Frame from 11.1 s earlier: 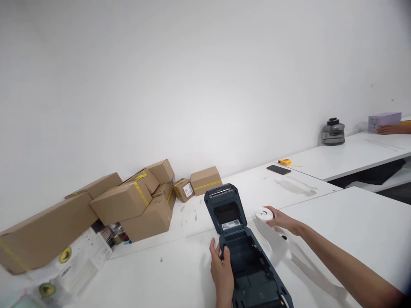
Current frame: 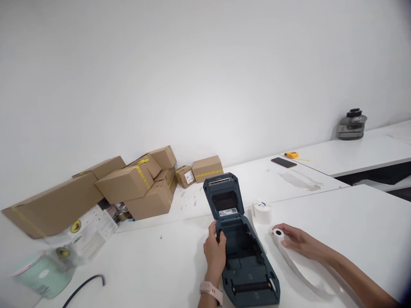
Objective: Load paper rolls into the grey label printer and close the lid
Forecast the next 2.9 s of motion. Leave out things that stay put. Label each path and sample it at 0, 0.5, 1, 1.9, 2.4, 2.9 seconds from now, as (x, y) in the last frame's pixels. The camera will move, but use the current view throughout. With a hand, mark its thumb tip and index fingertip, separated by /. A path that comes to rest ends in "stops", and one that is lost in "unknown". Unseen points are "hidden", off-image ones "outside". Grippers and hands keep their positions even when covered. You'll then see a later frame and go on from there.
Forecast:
large white paper roll: (261, 213) (252, 220) (239, 229) (236, 243) (237, 243) hidden
left hand: (221, 233)/(217, 223) (221, 233)/(219, 226) (219, 233)/(223, 231) (219, 233)/(222, 230) (221, 234)/(223, 229) (205, 250)/(203, 238)

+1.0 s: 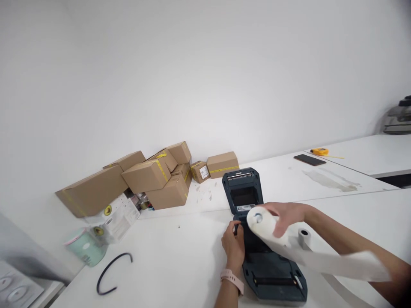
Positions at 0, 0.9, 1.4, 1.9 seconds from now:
large white paper roll: (262, 222) (256, 237) (258, 238) hidden
left hand: (239, 226)/(242, 224) (239, 226)/(241, 224) (241, 227)/(242, 223) (226, 240)/(222, 229)
right hand: (282, 243)/(259, 225) (261, 254)/(249, 232) (247, 162)/(241, 167) (281, 239)/(266, 234)

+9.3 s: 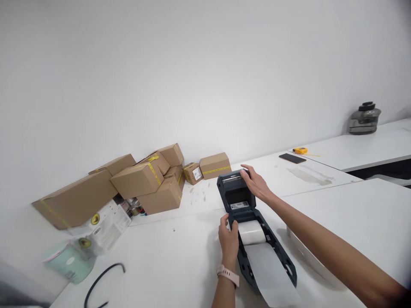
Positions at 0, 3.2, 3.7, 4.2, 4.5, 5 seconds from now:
small white paper roll: (290, 232) (252, 236) (253, 235) (254, 233) (256, 243) (255, 241)
left hand: (234, 221)/(229, 215) (236, 223)/(230, 219) (240, 224)/(231, 217) (248, 253)/(247, 233) (263, 269)/(270, 263) unknown
right hand: (242, 170)/(241, 166) (252, 243)/(254, 237) unknown

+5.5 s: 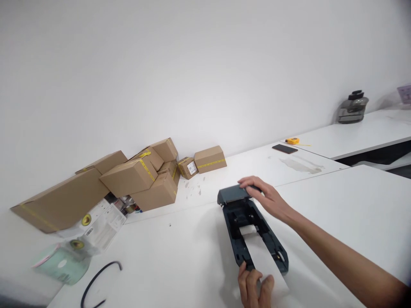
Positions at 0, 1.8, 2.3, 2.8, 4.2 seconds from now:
left hand: (263, 286)/(273, 281) (250, 274)/(272, 294) (273, 282)/(281, 294) unknown
right hand: (249, 187)/(240, 188) (288, 255)/(267, 241) (276, 252)/(264, 243) (262, 253)/(253, 240) (241, 156)/(233, 158)

